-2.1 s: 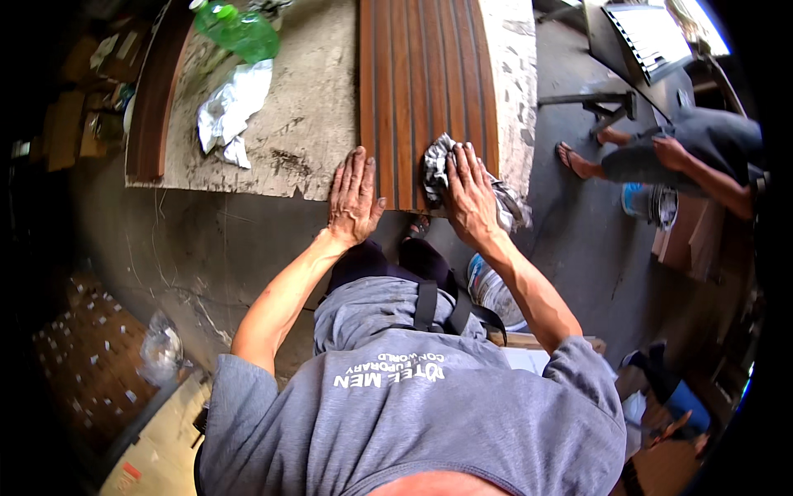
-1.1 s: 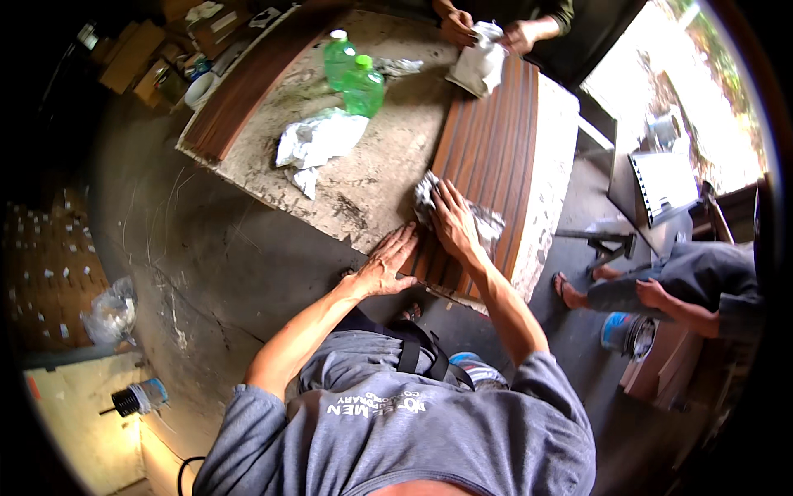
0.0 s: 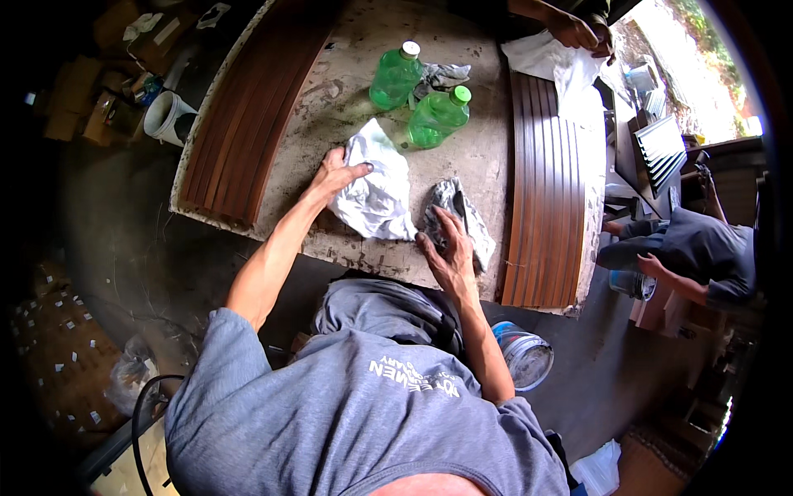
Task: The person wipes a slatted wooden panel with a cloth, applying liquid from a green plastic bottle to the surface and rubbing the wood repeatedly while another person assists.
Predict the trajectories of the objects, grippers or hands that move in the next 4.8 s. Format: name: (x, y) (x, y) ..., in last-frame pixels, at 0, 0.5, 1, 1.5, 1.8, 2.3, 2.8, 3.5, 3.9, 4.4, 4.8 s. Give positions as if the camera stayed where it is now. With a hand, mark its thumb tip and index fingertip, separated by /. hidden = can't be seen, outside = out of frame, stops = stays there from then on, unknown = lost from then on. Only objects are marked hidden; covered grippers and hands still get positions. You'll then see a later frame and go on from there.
white cloth: (375, 186) (435, 205) (488, 238) (514, 279) (509, 287) (512, 301) (553, 309) (571, 280) stops
green plastic bottle with green cap: (439, 118) (439, 118) (439, 118) (439, 118) (439, 118) (433, 116) (457, 147) (536, 290) (521, 299) (522, 291) (531, 309)
left hand: (372, 169)/(353, 150) (434, 243)/(441, 209) (448, 217)/(445, 190) (381, 128)/(345, 91) (403, 98)/(382, 54) (435, 136)/(420, 99) (444, 158)/(434, 128) (506, 291)/(511, 261) (491, 293)/(500, 265) (498, 285)/(504, 258) (507, 304)/(517, 278)
right hand: (419, 236)/(436, 207) (466, 204)/(440, 177) (521, 244)/(496, 208) (532, 281)/(523, 262) (525, 296)/(519, 280) (525, 311)/(523, 296) (555, 307)/(567, 298) (562, 271)/(582, 266) (566, 274)/(582, 263) (572, 278)/(582, 269) (565, 275)/(579, 264)

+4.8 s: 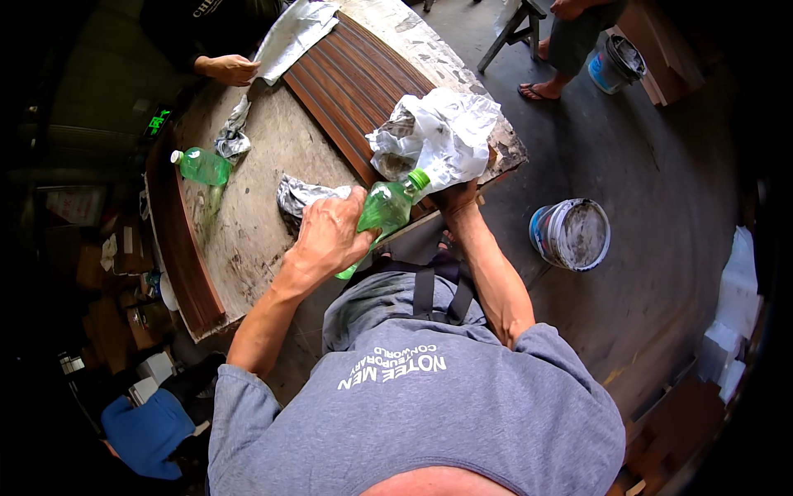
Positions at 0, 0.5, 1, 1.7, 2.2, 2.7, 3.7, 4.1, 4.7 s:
white cloth: (437, 136) (428, 146) (435, 126) (409, 158) (411, 158) (433, 145) (302, 84) (388, 139) (374, 116)
green plastic bottle with green cap: (383, 213) (397, 214) (296, 236) (256, 246) stops
left hand: (371, 227)/(356, 199) (383, 233)/(367, 208) (312, 242)/(285, 232) (285, 260)/(268, 267) (392, 203)/(364, 196) (393, 209)/(368, 198) (401, 204)/(373, 194) (403, 196)/(381, 191) (442, 327)/(433, 328)
right hand: (428, 140)/(424, 118) (411, 170)/(417, 136) (438, 138)/(430, 121) (416, 176)/(387, 144) (425, 183)/(386, 162) (444, 166)/(414, 135) (308, 95)/(293, 82) (402, 156)/(377, 146) (383, 138)/(357, 118)

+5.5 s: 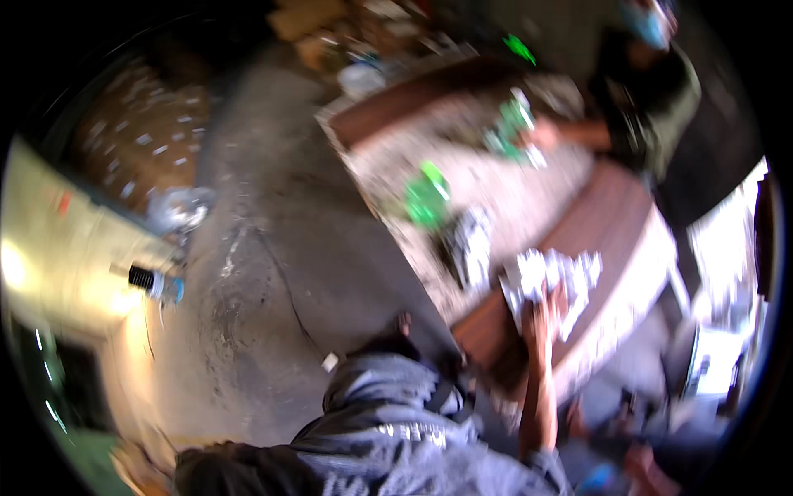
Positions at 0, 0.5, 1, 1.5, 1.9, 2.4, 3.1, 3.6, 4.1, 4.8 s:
white cloth: (549, 283) (539, 298) (543, 313) (556, 330) (569, 305) (536, 292) (503, 333) (507, 348) (497, 369) (513, 378)
left hand: (326, 393)/(326, 381) (276, 394)/(287, 387) (457, 316)/(477, 301) (480, 320)/(498, 300) (477, 317)/(496, 300) (473, 298)/(480, 278) (468, 290)/(478, 272) (473, 299)/(487, 283) (483, 311)/(498, 294) (482, 310)/(496, 294)
right hand: (528, 300)/(546, 275) (515, 308)/(535, 284) (518, 324)/(546, 306) (538, 338)/(567, 327) (550, 311)/(577, 300) (502, 301)/(530, 279) (480, 336)/(504, 310) (488, 349)/(514, 327) (468, 382)/(491, 362) (505, 382)/(521, 375)

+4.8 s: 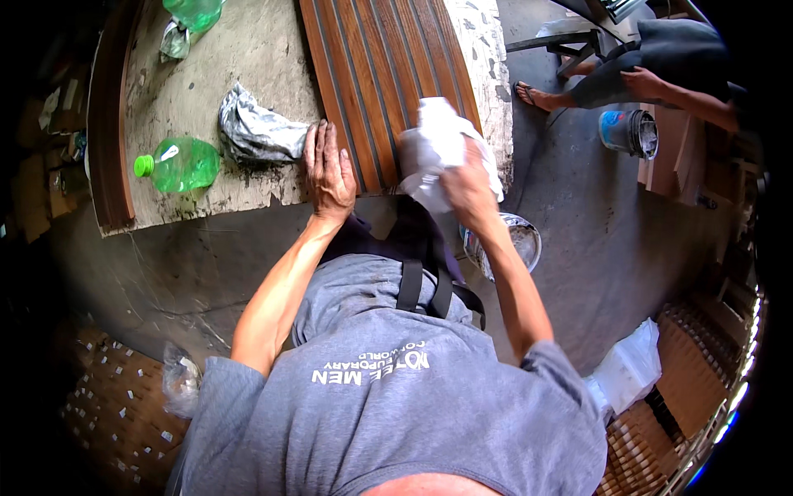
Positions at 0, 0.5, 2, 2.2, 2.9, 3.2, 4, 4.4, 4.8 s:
white cloth: (446, 154) (417, 147) (418, 14) (406, 145) (454, 64) (461, 237) (481, 146) stops
right hand: (445, 166)/(449, 142) (413, 154)/(423, 116) (421, 32)/(412, 5) (399, 154)/(374, 127) (454, 75)/(458, 48) (468, 244)/(469, 238) (477, 143)/(486, 126) (476, 144)/(481, 123) (479, 152)/(485, 133)

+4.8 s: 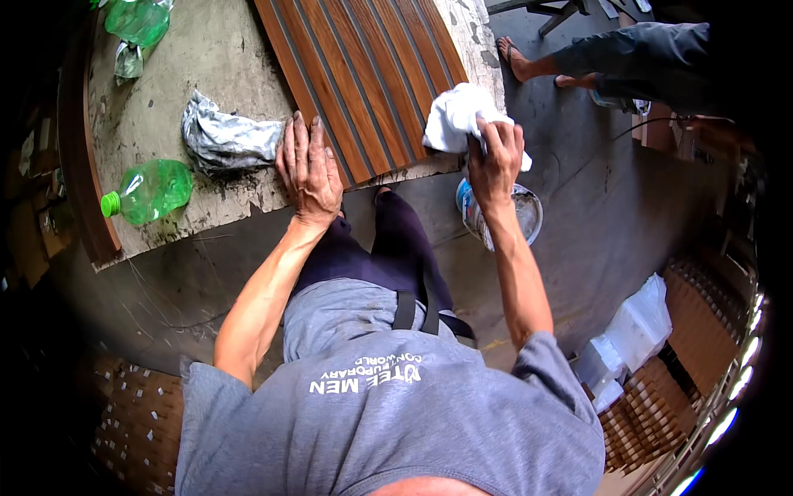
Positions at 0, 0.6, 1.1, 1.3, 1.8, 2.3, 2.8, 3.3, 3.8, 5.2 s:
white cloth: (468, 122) (447, 55) (509, 218) (474, 221) (446, 220) (459, 215) (434, 166) (431, 167) (490, 151) (526, 110)
green plastic bottle with green cap: (151, 191) (151, 191) (151, 191) (151, 191) (150, 188) (170, 179) (353, 214) (365, 203) (259, 203) (139, 184)
left hand: (325, 145)/(317, 114) (319, 143)/(314, 113) (317, 140)/(311, 111) (295, 177)/(286, 153) (185, 186)/(158, 176) (192, 176)/(174, 154) (316, 214)/(306, 179) (314, 199)/(310, 170) (270, 208)/(258, 174) (159, 174)/(139, 172)
right hand: (470, 125)/(474, 105) (447, 64)/(445, 49) (525, 211)/(520, 204) (490, 220)/(481, 210) (458, 219)/(453, 207) (489, 220)/(474, 193) (466, 181)/(451, 151) (439, 185)/(436, 157) (486, 147)/(496, 140) (523, 106)/(525, 104)

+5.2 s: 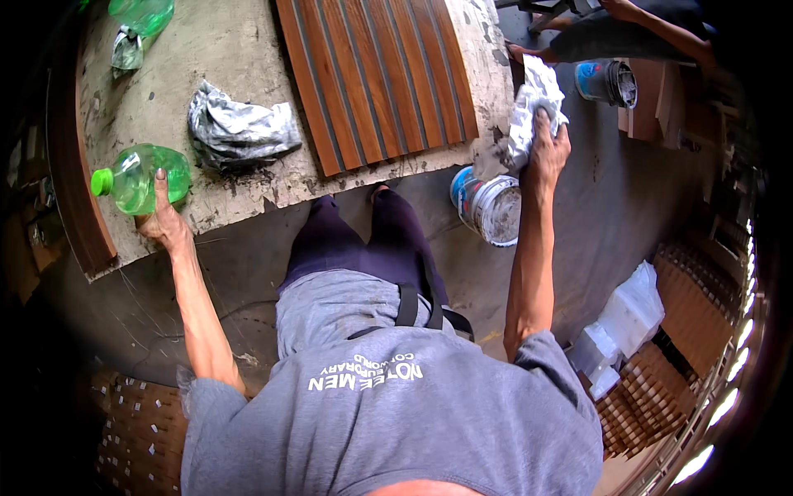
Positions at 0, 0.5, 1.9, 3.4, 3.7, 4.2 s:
white cloth: (535, 108) (366, 214) outside (389, 85) outside (452, 123)
left hand: (165, 170)/(141, 169) (236, 210)/(229, 192) (327, 66)/(321, 35) (317, 71)/(297, 45) (314, 74)/(302, 49) (324, 71)/(315, 47)
right hand: (533, 104)/(533, 102) (399, 214)/(390, 199) outside (397, 96)/(390, 76) outside (464, 146)/(479, 130)

